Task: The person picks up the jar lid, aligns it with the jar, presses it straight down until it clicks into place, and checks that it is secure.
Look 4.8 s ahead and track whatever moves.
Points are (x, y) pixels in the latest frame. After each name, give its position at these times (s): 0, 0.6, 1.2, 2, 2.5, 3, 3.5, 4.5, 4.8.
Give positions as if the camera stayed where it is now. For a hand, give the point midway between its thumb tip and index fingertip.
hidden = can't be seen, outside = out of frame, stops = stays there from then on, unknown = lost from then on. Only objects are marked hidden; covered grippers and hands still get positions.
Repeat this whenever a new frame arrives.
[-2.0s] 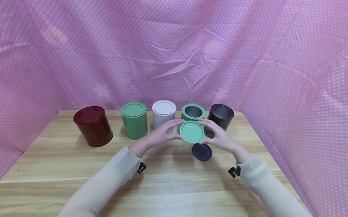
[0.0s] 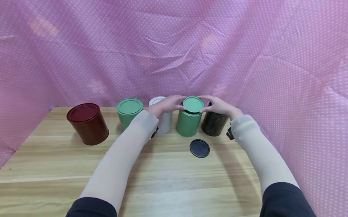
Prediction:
left hand: (185, 103) (184, 106) (183, 107) (182, 109) (182, 109) (182, 108) (183, 109) (185, 109) (188, 116)
right hand: (196, 105) (195, 106) (193, 107) (193, 109) (193, 109) (193, 109) (193, 108) (199, 110) (204, 118)

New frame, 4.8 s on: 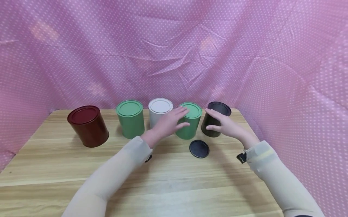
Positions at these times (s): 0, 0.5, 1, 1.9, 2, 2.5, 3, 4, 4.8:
left hand: (187, 117) (191, 138) (190, 148) (189, 151) (190, 151) (189, 151) (189, 153) (190, 154) (193, 150)
right hand: (203, 118) (206, 135) (204, 144) (203, 149) (203, 150) (202, 149) (202, 149) (202, 150) (204, 147)

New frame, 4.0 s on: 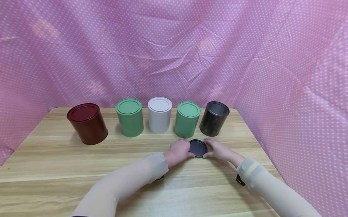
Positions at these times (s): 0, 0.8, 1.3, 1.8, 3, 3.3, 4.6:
black jar lid: (197, 148) (199, 145) (205, 142) (213, 136) (222, 111) (222, 108) (219, 106)
left hand: (188, 153) (191, 148) (197, 144) (204, 136) (213, 111) (213, 107) (210, 105)
right hand: (201, 149) (203, 146) (209, 142) (218, 137) (227, 112) (227, 107) (223, 106)

